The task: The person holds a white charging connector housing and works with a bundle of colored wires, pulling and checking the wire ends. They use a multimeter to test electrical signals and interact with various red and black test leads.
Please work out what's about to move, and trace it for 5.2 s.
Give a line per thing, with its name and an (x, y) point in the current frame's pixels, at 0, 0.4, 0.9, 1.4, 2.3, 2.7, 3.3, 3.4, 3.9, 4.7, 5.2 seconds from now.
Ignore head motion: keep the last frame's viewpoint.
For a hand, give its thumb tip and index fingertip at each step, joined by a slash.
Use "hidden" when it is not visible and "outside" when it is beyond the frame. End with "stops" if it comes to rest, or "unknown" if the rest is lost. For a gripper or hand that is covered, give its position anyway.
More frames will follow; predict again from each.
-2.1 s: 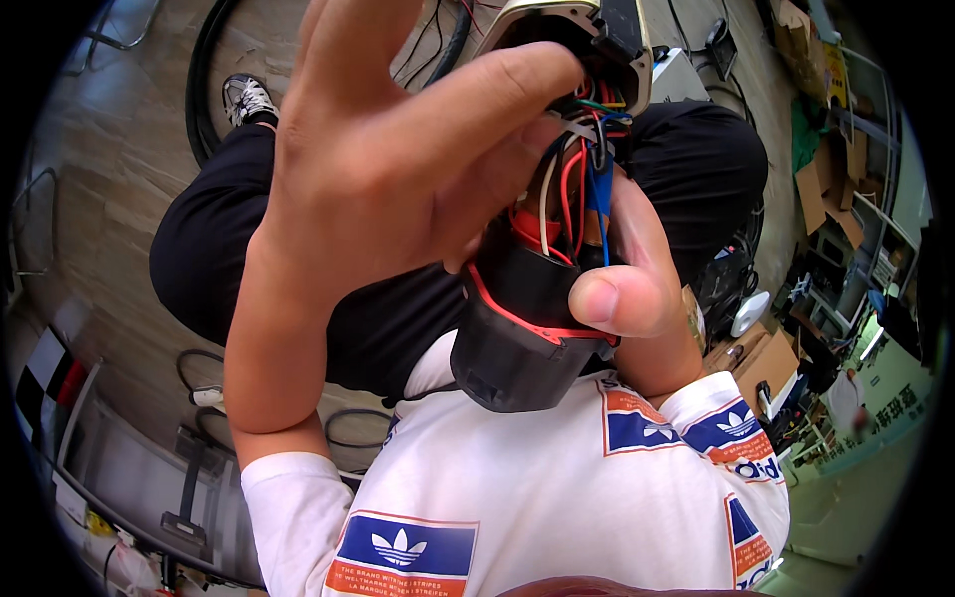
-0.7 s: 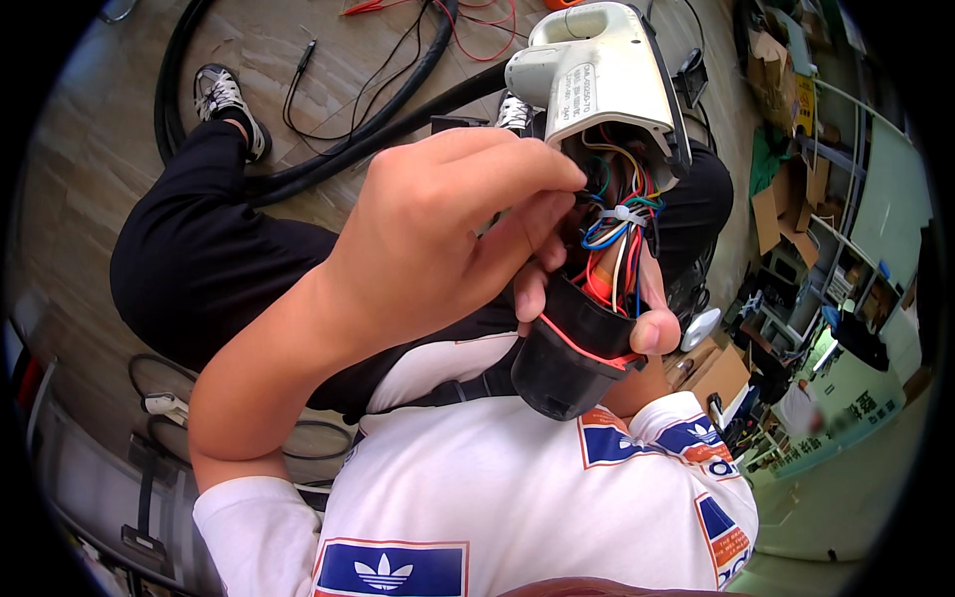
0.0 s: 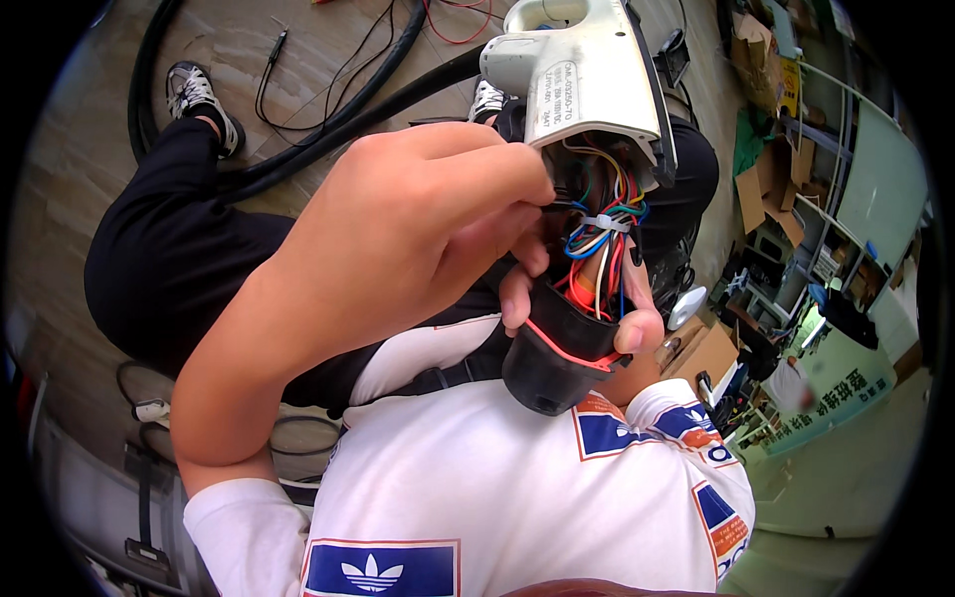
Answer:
white charging connector with black plug head and colored wires: (597, 201) (582, 180) (576, 173) (561, 181) (576, 207) (578, 204) (583, 199) (585, 197) (585, 196) (594, 95) (575, 10)
left hand: (512, 212)/(533, 191) (490, 204)/(509, 182) (471, 196)/(504, 183) (473, 214)/(507, 185) (521, 192)/(528, 176) (506, 209)/(520, 191) (520, 212)/(542, 186) (515, 212)/(540, 190) (527, 208)/(555, 188) (570, 81)/(564, 77) (559, 9)/(552, 9)
right hand: (639, 340)/(516, 213) (617, 322)/(507, 174) (602, 306)/(499, 163) (585, 327)/(484, 181) (592, 351)/(482, 233) (608, 350)/(490, 236) (613, 337)/(496, 218) (616, 333)/(501, 212) (623, 332)/(503, 238) (647, 138)/(553, 120) (609, 3)/(559, 20)

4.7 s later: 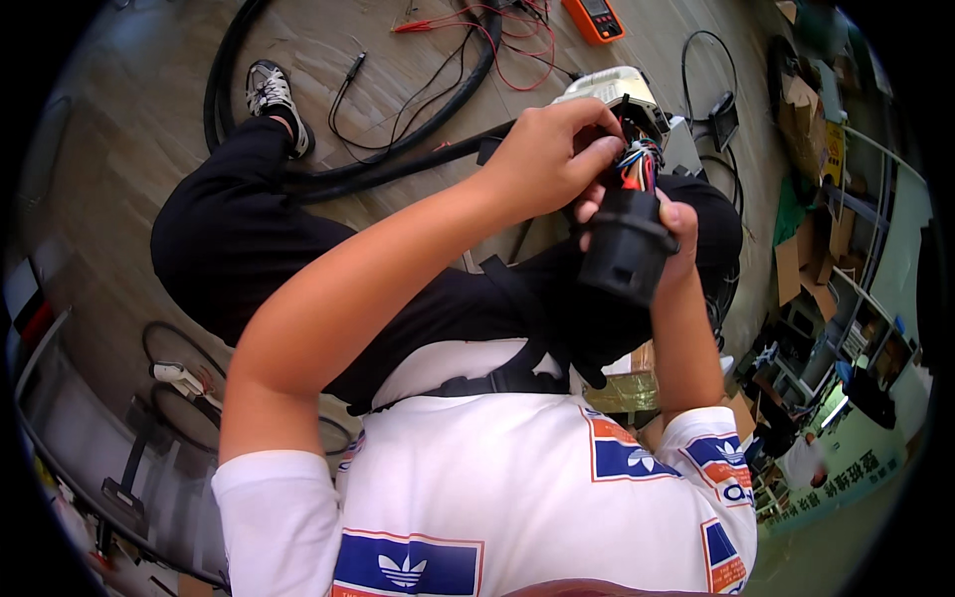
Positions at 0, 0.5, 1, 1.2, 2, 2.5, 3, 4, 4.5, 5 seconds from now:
white charging connector with black plug head and colored wires: (634, 161) (631, 73) (631, 105) (637, 107) (645, 110) (641, 112) (636, 106) stops
black alligator clip test lead: (355, 67) (355, 67) (355, 67) (355, 67) (355, 67) (355, 67) (355, 67) (525, 76) (617, 100) (613, 106)
left hand: (615, 146)/(611, 141) (617, 70)/(611, 69) (628, 101)/(622, 98) (630, 99)/(628, 99) (638, 99)/(634, 104) (633, 99)/(631, 107) (627, 87)/(625, 84) (468, 30)/(468, 27) (627, 101)/(612, 108) (625, 104)/(612, 118)
right hand: (674, 205)/(596, 180) (662, 68)/(615, 81) (666, 108)/(624, 114) (665, 109)/(634, 129) (658, 105)/(651, 98) (646, 99)/(642, 103) (639, 108)/(640, 103) (629, 96)/(630, 106) (634, 89)/(631, 101) (637, 83)/(634, 94)

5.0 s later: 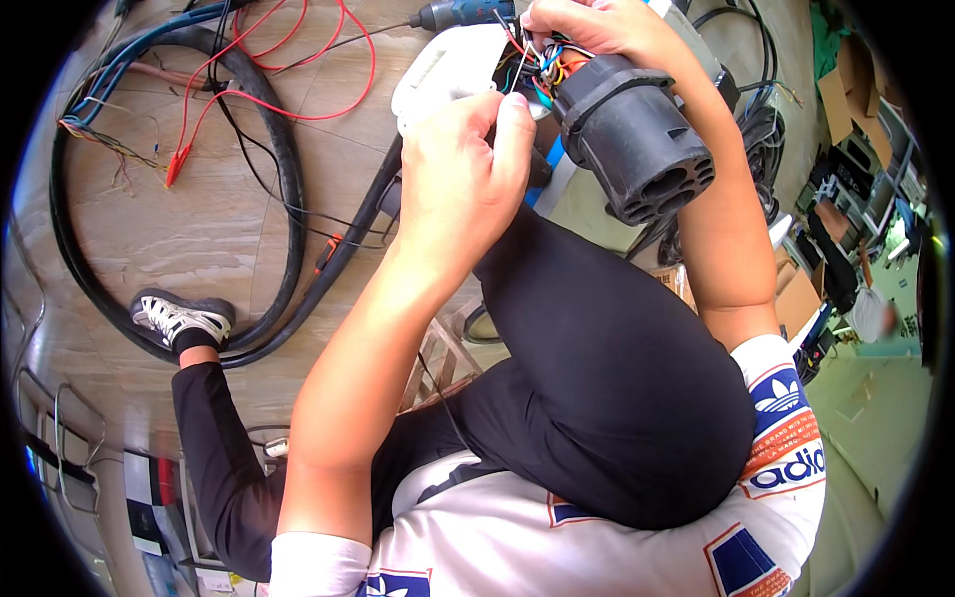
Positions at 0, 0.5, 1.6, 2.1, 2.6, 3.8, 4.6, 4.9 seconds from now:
left hand: (520, 99)/(506, 141) (523, 90)/(518, 137) (538, 85)/(552, 145) (540, 87)/(547, 145) (543, 84)/(545, 139) (531, 139)/(524, 109) (532, 100)/(512, 111) (528, 96)/(509, 107)
right hand: (534, 8)/(544, 21) (551, 17)/(541, 24) (572, 63)/(530, 21) outside/(540, 14) (566, 46)/(532, 16) (550, 32)/(540, 33) (554, 33)/(541, 41) (536, 20)/(544, 36)

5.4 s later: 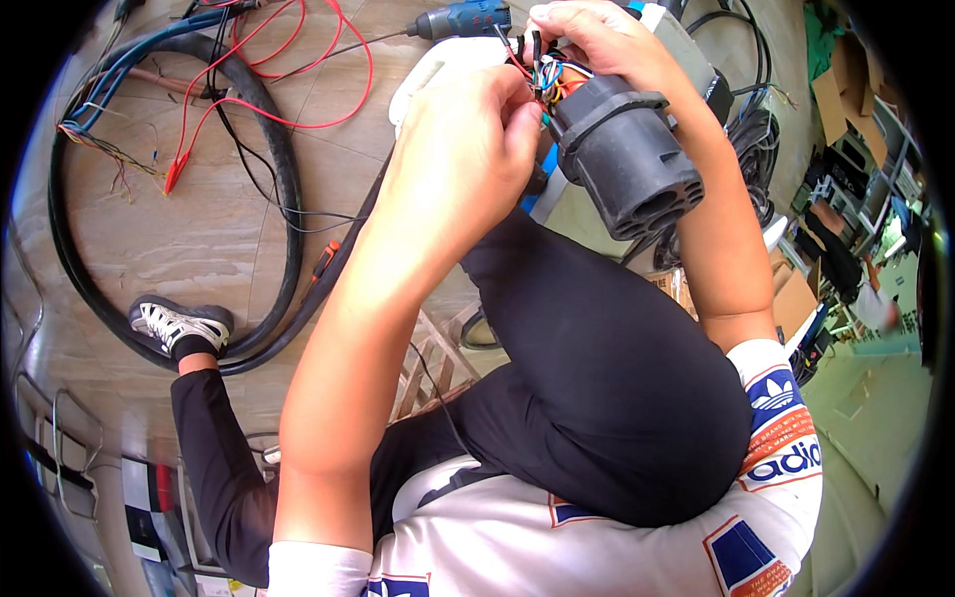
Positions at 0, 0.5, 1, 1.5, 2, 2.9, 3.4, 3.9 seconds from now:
left hand: (533, 108)/(513, 114) (524, 116)/(506, 118) (512, 114)/(499, 124) (515, 112)/(498, 116) (518, 122)/(497, 118) (508, 102)/(503, 102) (504, 109)/(505, 93) (475, 156)/(496, 113)
right hand: (533, 27)/(529, 46) (526, 43)/(529, 58) (532, 37)/(525, 53) (539, 43)/(526, 53) (543, 54)/(530, 63) (546, 50)/(527, 58) (545, 50)/(526, 56) (538, 52)/(530, 66)

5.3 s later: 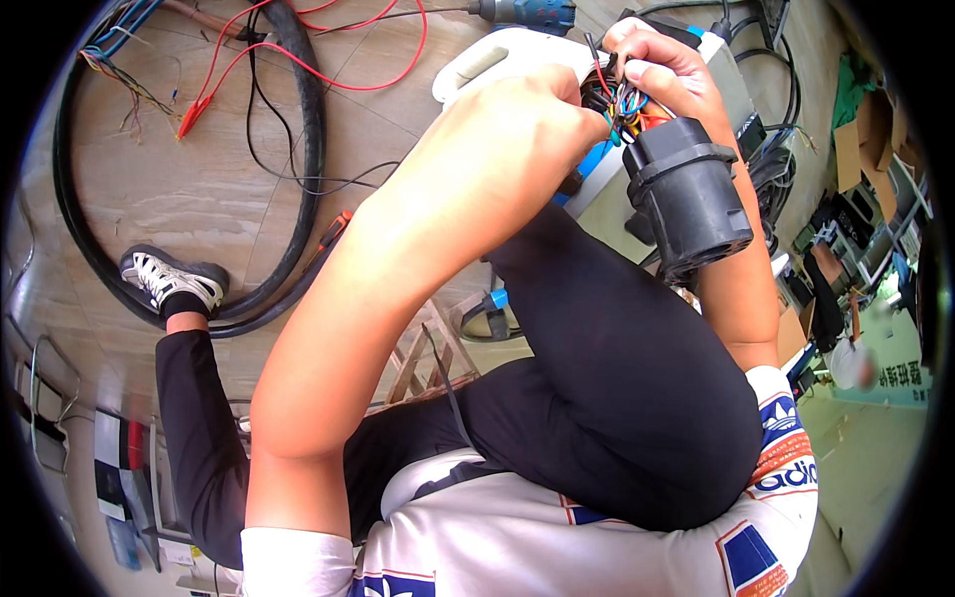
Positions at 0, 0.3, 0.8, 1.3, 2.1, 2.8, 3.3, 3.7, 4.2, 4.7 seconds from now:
white charging connector with black plug head and colored wires: (624, 116) (621, 116) (613, 109) (576, 117) (581, 106) (596, 91) stops
black alligator clip test lead: hidden (543, 140) (485, 148) (363, 43) stops
left hand: (559, 155)/(587, 131) (567, 160)/(545, 123) (472, 156)/(467, 129) (416, 85)/(410, 67) (527, 135)/(533, 107) (560, 120)/(557, 112) (559, 120)/(557, 114) (556, 120)/(554, 111) (562, 121)/(558, 114) (566, 121)/(563, 118)
right hand: (618, 66)/(613, 68) (620, 63)/(616, 70) (621, 65)/(621, 74) (577, 61)/(559, 59) (584, 50)/(559, 47) (607, 45)/(587, 50) (606, 48)/(586, 53) (625, 49)/(593, 58) (616, 35)/(589, 49) (605, 45)/(587, 45)

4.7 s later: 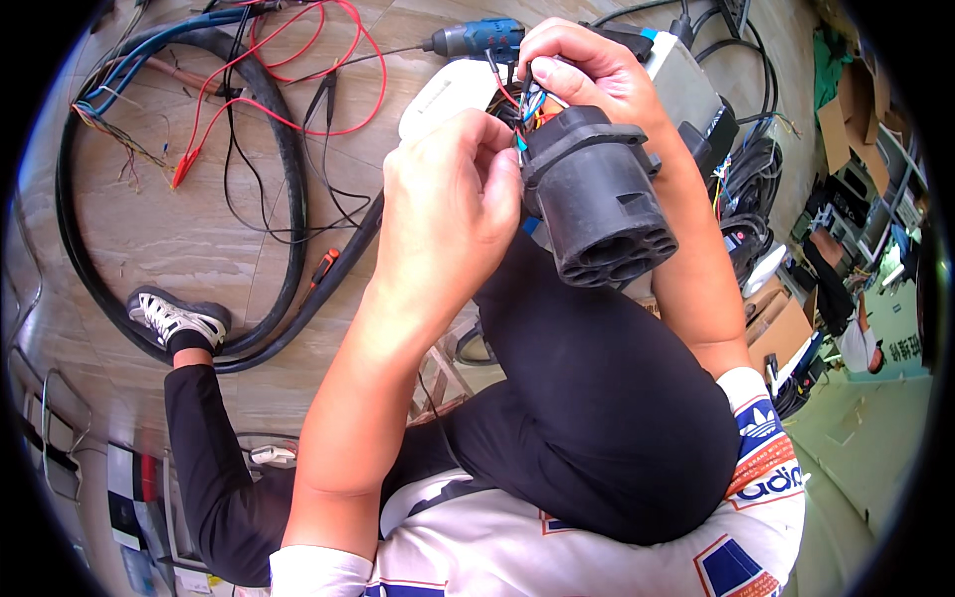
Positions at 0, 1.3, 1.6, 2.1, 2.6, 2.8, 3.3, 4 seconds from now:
black alligator clip test lead: (327, 91) (327, 91) (327, 91) (327, 91) (327, 91) (327, 91) (350, 81) (403, 167)
left hand: (504, 154)/(502, 151) (512, 158)/(508, 154) (512, 154)/(509, 152) (512, 155)/(513, 146) (354, 112)/(324, 98) (334, 126)/(311, 109) (358, 117)/(332, 104) (367, 190)/(378, 146)
right hand: (535, 71)/(520, 72) (539, 75)/(524, 67) (539, 74)/(530, 67) (541, 76)/(535, 77) (540, 87)/(537, 91) (536, 88)/(532, 90) (531, 90)/(532, 90) (534, 78)/(536, 86)

